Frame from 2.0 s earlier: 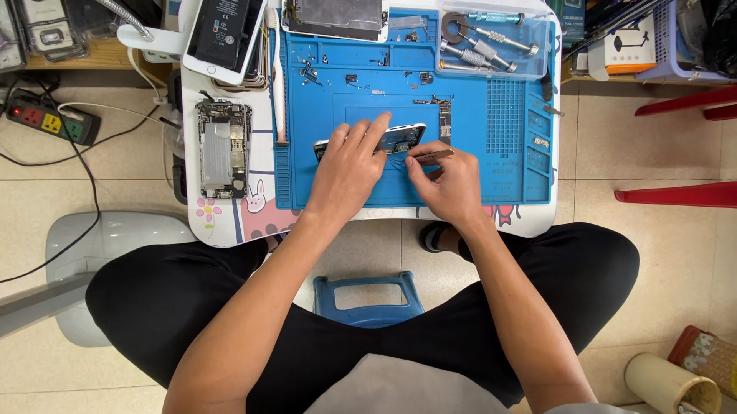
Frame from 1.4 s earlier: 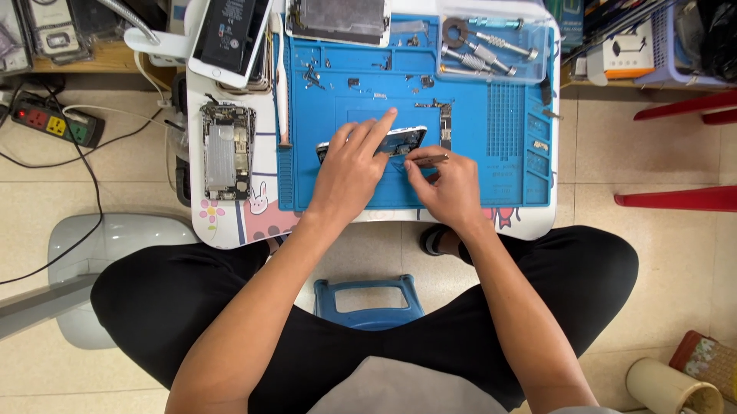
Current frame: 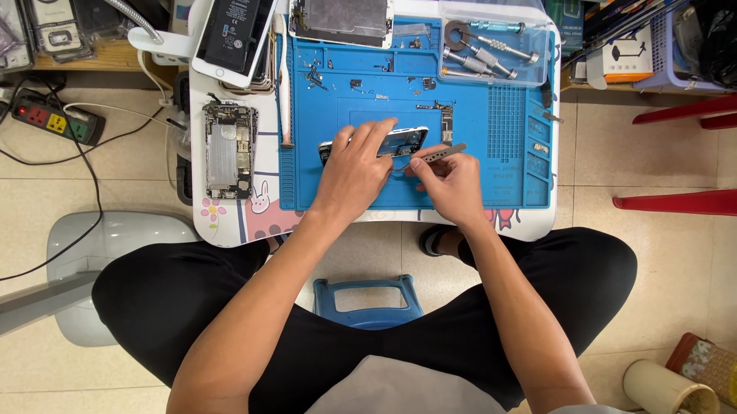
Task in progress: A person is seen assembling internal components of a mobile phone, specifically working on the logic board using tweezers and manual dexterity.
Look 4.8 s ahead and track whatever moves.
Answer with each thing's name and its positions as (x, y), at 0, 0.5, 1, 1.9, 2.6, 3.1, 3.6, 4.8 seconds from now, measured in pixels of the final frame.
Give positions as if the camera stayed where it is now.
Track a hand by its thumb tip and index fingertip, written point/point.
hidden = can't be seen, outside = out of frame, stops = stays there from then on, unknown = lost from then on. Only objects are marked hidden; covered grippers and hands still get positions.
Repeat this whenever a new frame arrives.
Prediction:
left hand: (388, 162)/(384, 163) (386, 169)/(383, 159) (387, 167)/(385, 158) (385, 169)/(384, 157) (385, 169)/(385, 158) (383, 167)/(377, 163) (384, 159)/(377, 163) (371, 154)/(374, 162)

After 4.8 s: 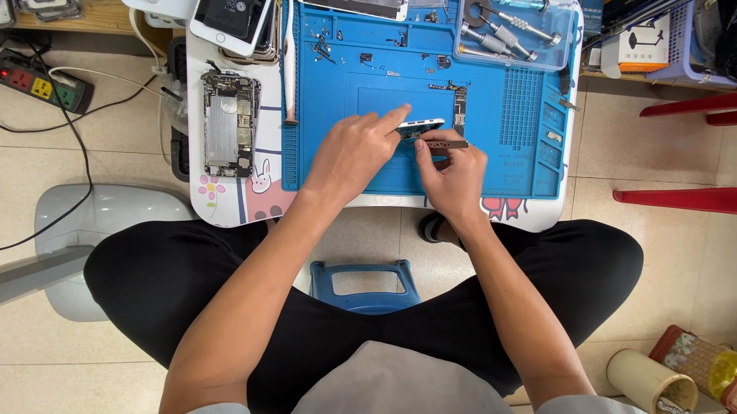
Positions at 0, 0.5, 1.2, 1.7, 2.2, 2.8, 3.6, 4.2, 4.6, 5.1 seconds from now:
left hand: (381, 135)/(384, 144) (381, 130)/(378, 150) (386, 132)/(382, 139) (386, 137)/(383, 141) (385, 138)/(383, 142) (386, 139)/(386, 141) (395, 151)/(393, 145) stops

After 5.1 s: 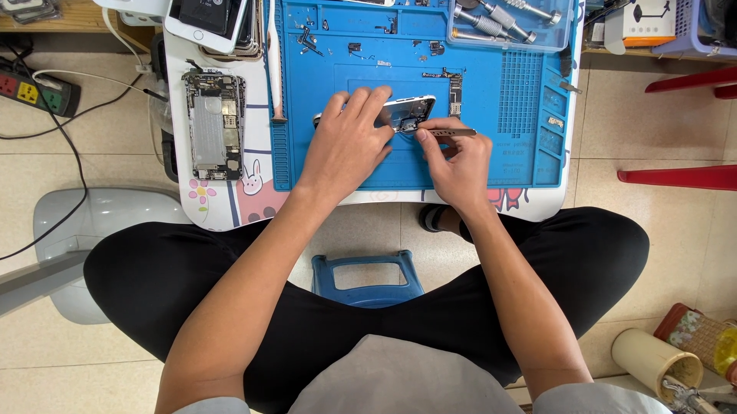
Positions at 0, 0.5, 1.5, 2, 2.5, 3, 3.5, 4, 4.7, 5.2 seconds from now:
metal tweezers: (443, 132) (440, 133) (434, 137) (441, 136) (436, 142) (435, 142) (436, 142) (493, 123) (430, 151) (413, 147)
right hand: (424, 129)/(420, 127) (421, 130)/(416, 128) (416, 133)/(412, 129) (423, 133)/(417, 134) (419, 139)/(413, 137) (419, 140)/(415, 138) (419, 140)/(415, 138) (465, 118)/(459, 113) (418, 146)/(417, 141) (403, 145)/(400, 140)

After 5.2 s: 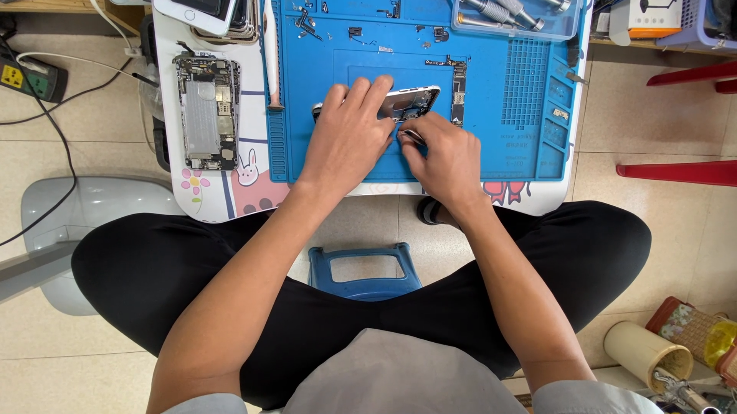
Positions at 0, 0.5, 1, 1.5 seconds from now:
left hand: (390, 127)/(384, 122) (388, 133)/(383, 125) (394, 138)/(396, 127) (401, 137)/(390, 140)

